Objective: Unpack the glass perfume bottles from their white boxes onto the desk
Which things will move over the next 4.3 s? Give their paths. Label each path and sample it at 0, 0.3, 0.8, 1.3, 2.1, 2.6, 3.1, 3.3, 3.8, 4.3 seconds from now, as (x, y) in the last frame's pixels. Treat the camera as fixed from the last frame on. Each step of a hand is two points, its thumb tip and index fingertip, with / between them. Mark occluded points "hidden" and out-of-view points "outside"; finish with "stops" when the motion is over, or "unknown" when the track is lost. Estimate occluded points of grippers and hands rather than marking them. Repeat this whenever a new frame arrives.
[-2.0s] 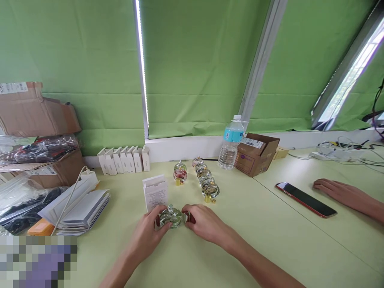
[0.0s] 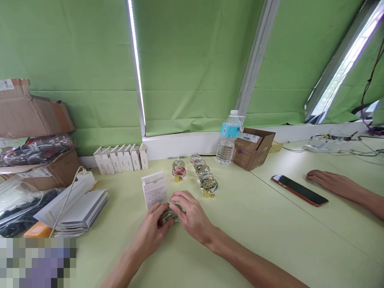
round green glass perfume bottle: (170, 214) (169, 215) (169, 215) (171, 213) (170, 212) (170, 212) (175, 199) (183, 188) (182, 188) (179, 181)
small metal nozzle piece: hidden hidden hidden (194, 197) (191, 214) stops
left hand: (173, 218)/(174, 212) (173, 218)/(175, 211) (173, 219)/(175, 212) (172, 219)/(172, 210) (170, 219)/(169, 210) (170, 217)/(170, 209) (165, 211)/(161, 202) (163, 208)/(161, 204) (164, 212)/(165, 210) (161, 211)/(163, 212)
right hand: (174, 205)/(169, 204) (175, 205)/(168, 206) (175, 204)/(169, 207) (195, 200)/(196, 207) (193, 222)/(200, 223) (186, 201)/(185, 200) (180, 200)/(176, 192) (188, 190)/(185, 181) (188, 189)/(182, 182) (183, 183)/(180, 173)

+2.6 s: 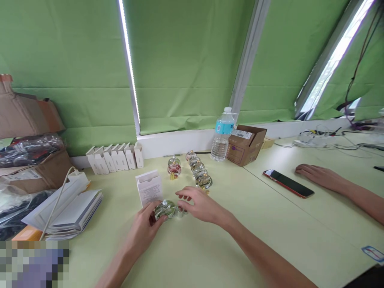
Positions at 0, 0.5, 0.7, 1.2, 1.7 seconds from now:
round green glass perfume bottle: (166, 210) (170, 196) (178, 185) (178, 185) (174, 179)
left hand: (165, 215)/(166, 206) (161, 208)/(157, 200) (158, 206)/(156, 202) (160, 209)/(161, 208) (157, 209)/(158, 210)
right hand: (181, 198)/(180, 197) (175, 198)/(171, 190) (184, 187)/(180, 179) (184, 187)/(177, 179) (179, 180)/(176, 171)

